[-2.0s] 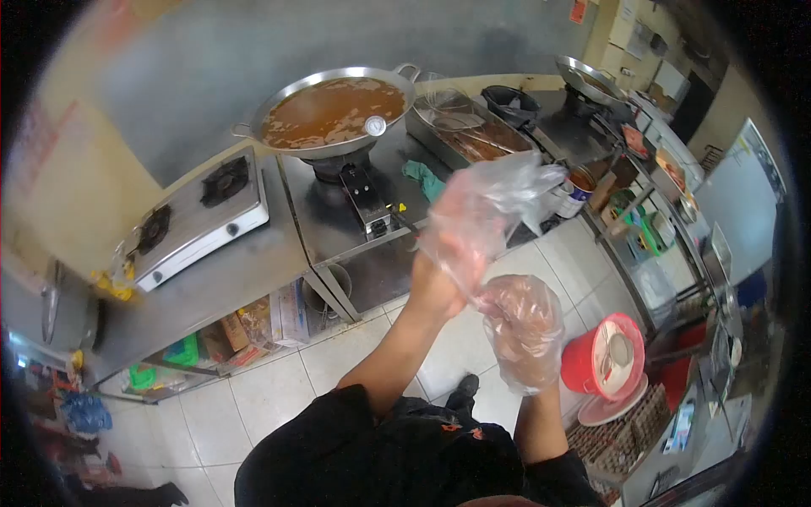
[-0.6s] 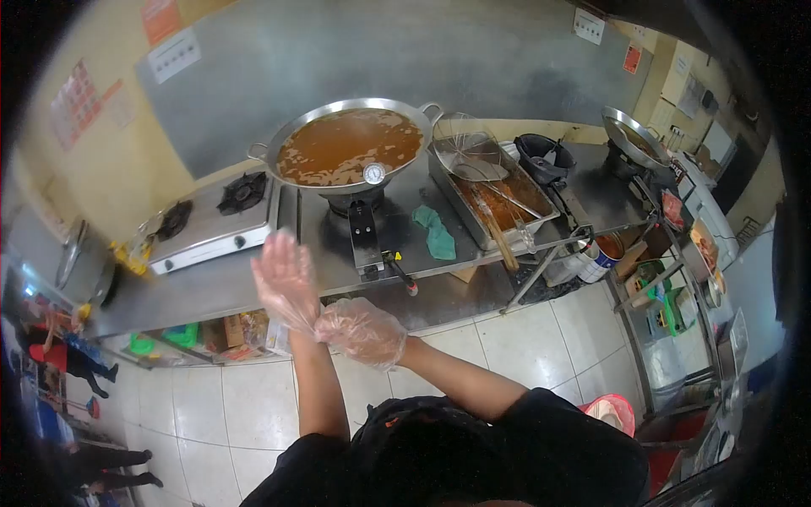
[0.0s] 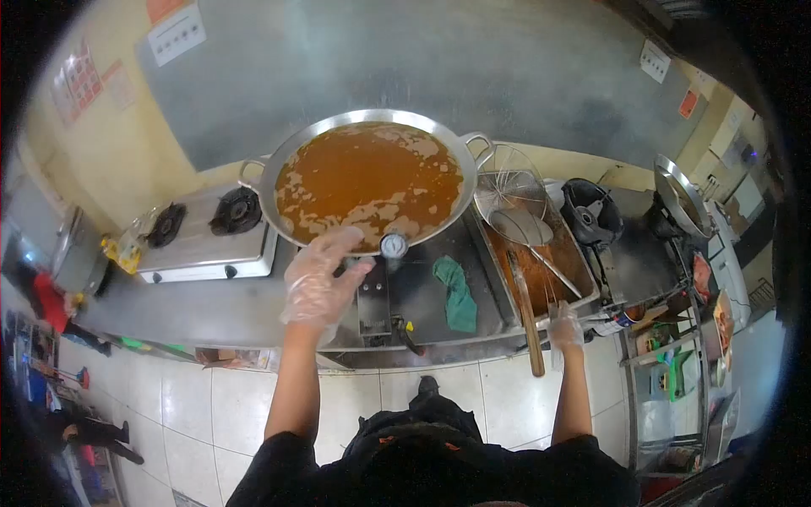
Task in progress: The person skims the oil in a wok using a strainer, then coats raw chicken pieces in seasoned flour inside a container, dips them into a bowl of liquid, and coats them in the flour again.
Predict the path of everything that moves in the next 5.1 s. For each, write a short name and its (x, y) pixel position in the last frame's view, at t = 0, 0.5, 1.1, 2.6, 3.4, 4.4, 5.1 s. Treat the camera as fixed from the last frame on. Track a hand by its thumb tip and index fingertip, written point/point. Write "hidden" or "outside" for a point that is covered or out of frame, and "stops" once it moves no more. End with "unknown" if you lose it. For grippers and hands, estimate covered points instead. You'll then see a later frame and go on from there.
fine mesh strainer with wire handle: (521, 227) (569, 181) (398, 109) (361, 209) (591, 324) (382, 115) (325, 203)
dial probe thermometer: (393, 246) (395, 249) (323, 285) (275, 260) (288, 241) (279, 260) (286, 261)
left hand: (363, 265)/(348, 224) (398, 236)/(391, 227) (314, 279)/(305, 262) (265, 251)/(255, 242) (281, 230)/(277, 224) (260, 242)/(251, 234) (268, 242)/(258, 233)
right hand: (550, 320)/(564, 304) (597, 295)/(596, 291) (493, 136)/(483, 122) (490, 247)/(483, 250) (598, 350)/(597, 322) (472, 152)/(460, 137) (434, 220)/(432, 226)

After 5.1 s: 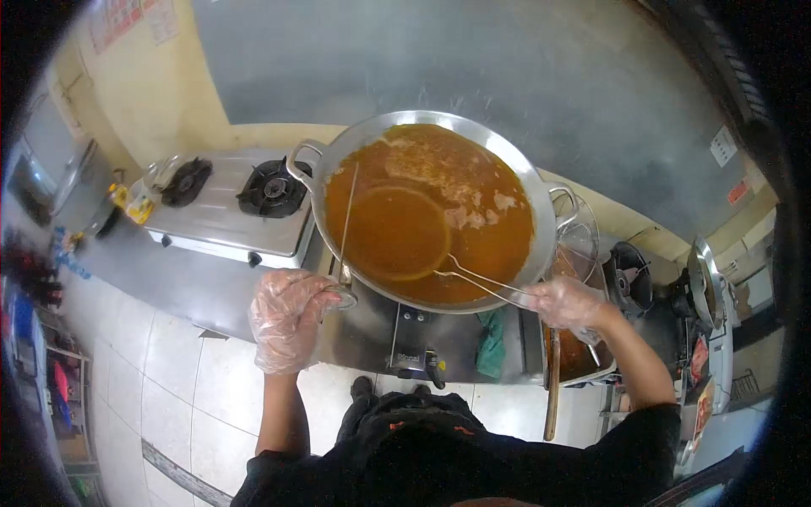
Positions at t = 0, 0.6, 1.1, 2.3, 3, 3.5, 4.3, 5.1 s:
fine mesh strainer with wire handle: (397, 233) (458, 252) (595, 254) (685, 403) hidden hidden hidden hidden
dial probe thermometer: (340, 297) (356, 301) (407, 308) (576, 437) (726, 327) stops
left hand: (338, 298)/(328, 286) (385, 320)/(378, 309) (458, 321)/(456, 314) (650, 465)/(656, 435) (709, 410)/(709, 399) (706, 402)/(699, 392) (704, 399)/(701, 394) (696, 404)/(690, 398)
right hand: (523, 302)/(514, 300) (585, 338)/(578, 343) (628, 400)/(633, 383) outside (697, 459)/(691, 454) (704, 425)/(694, 426) (708, 401)/(704, 405) (698, 422)/(692, 428)

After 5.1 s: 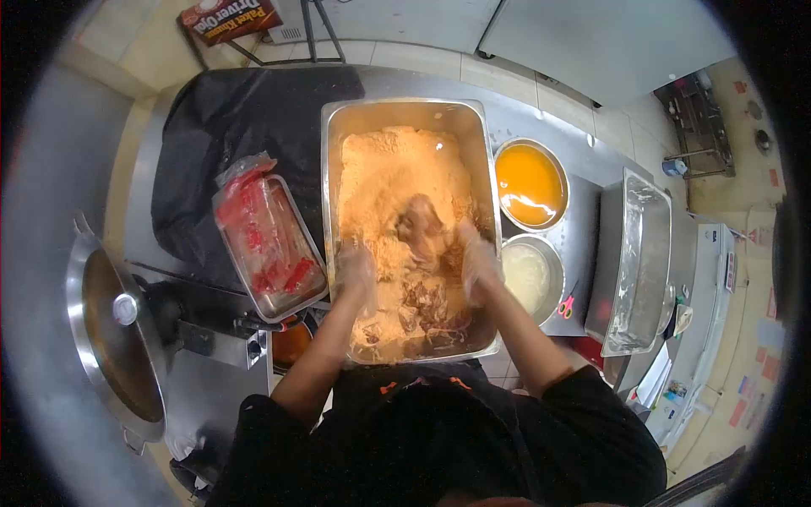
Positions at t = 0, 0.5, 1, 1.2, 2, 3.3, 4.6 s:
pile of raw chicken pieces: (421, 260) (415, 241) (412, 238) (412, 231) (406, 237) (410, 218) (410, 227)
left hand: (380, 258)/(360, 259) (366, 260)/(378, 266) (379, 283)/(373, 282) (378, 215)/(353, 219) (385, 168)/(372, 168) (385, 288)/(366, 275) (394, 207)/(374, 182)
right hand: (452, 243)/(460, 252) (466, 250)/(448, 256) (456, 302)/(454, 297) (455, 209)/(462, 217) (407, 148)/(422, 162) (443, 279)/(456, 284) (421, 176)/(420, 181)

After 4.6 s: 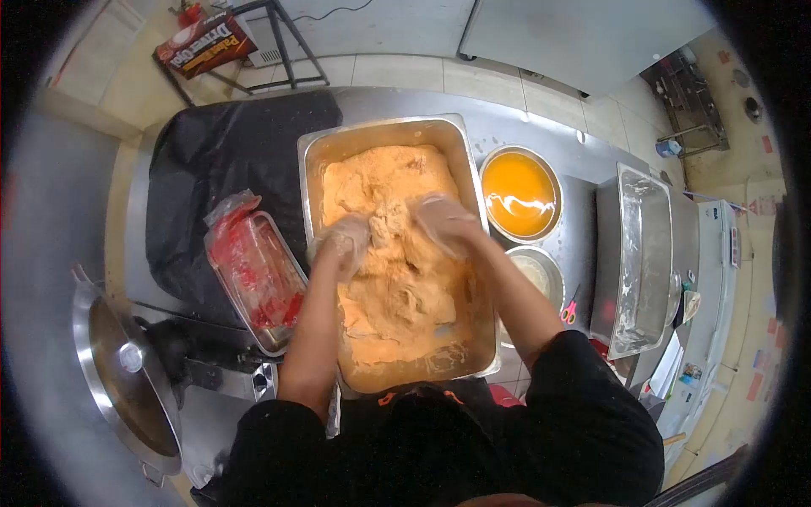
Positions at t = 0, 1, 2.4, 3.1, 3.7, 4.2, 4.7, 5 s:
pile of raw chicken pieces: (399, 253) (396, 261) (406, 278) (416, 292) (396, 272) (397, 265) (391, 250) (396, 234)
left hand: (380, 237)/(359, 212) (377, 301)/(356, 280) (394, 354)/(388, 354) (390, 312)/(372, 306) (401, 310)/(389, 286) (402, 337)/(399, 328) (400, 336)/(392, 320) (368, 224)/(334, 204)
right hand: (404, 204)/(404, 206) (440, 261)/(452, 259) (429, 348)/(424, 336) (447, 325)/(454, 301) (435, 295)/(433, 269) (425, 334)/(423, 317) (440, 338)/(446, 335) (428, 197)/(454, 190)

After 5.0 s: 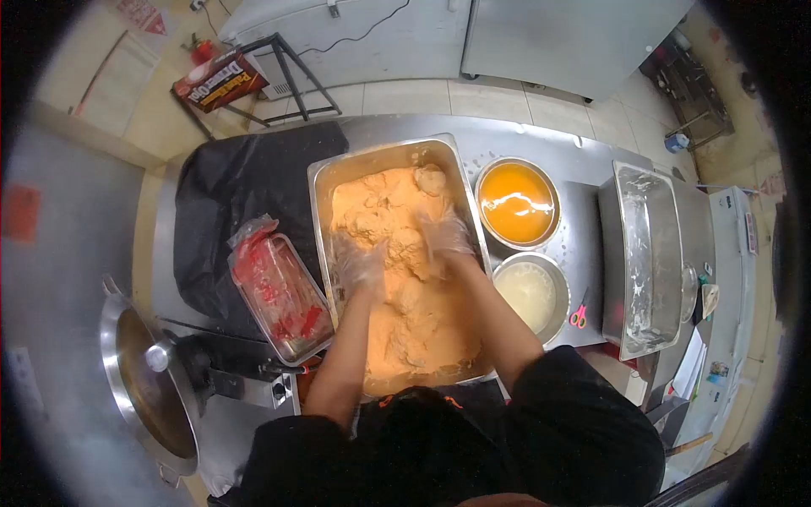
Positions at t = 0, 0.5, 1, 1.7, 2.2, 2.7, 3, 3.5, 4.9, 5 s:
pile of raw chicken pieces: (398, 247) (393, 229) (394, 263) (396, 274) (394, 290) (397, 315) hidden hidden (400, 292) (397, 287)
left hand: (373, 240)/(342, 223) (376, 182)/(361, 187) (376, 231)/(370, 229) (373, 277)/(357, 255) (357, 270)/(335, 248) (393, 281)/(391, 258) (514, 342)/(521, 321) (521, 375)/(524, 355) (398, 278)/(380, 284) (374, 250)/(379, 264)
right hand: (423, 211)/(450, 203) (421, 174)/(418, 176) (414, 231)/(420, 217) (395, 170)/(404, 172) (365, 272)/(365, 269) (419, 319)/(422, 303) (484, 342)/(490, 326) (578, 451)/(577, 452) (415, 267)/(424, 273) (414, 246)/(428, 251)

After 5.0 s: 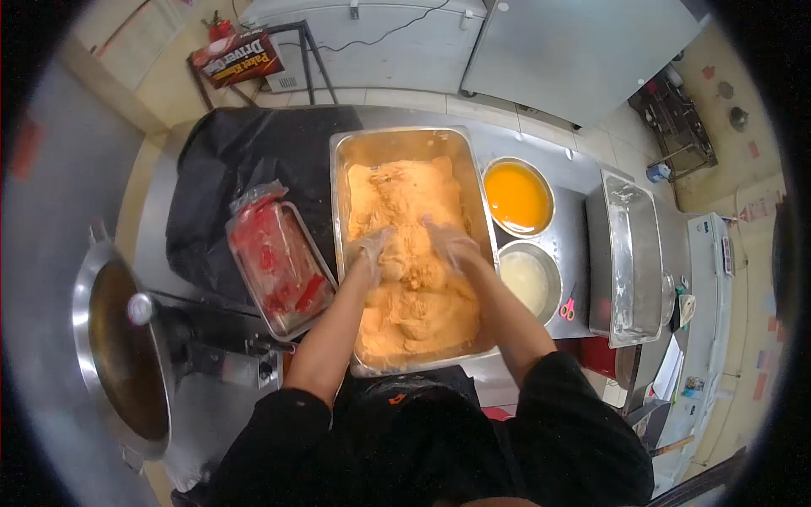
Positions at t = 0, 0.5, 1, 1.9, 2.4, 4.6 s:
pile of raw chicken pieces: (405, 260) (406, 249) (413, 274) (412, 239) stops
left hand: (387, 221)/(386, 239) (401, 214)/(403, 196) (384, 246)/(361, 244) (388, 293)/(390, 294) (383, 311)/(378, 314) (399, 301)/(402, 299)
right hand: (431, 216)/(438, 228) (402, 194)/(412, 195) (438, 228)/(445, 250) (440, 292)/(437, 297) (439, 324)/(436, 314) (443, 274)/(449, 285)

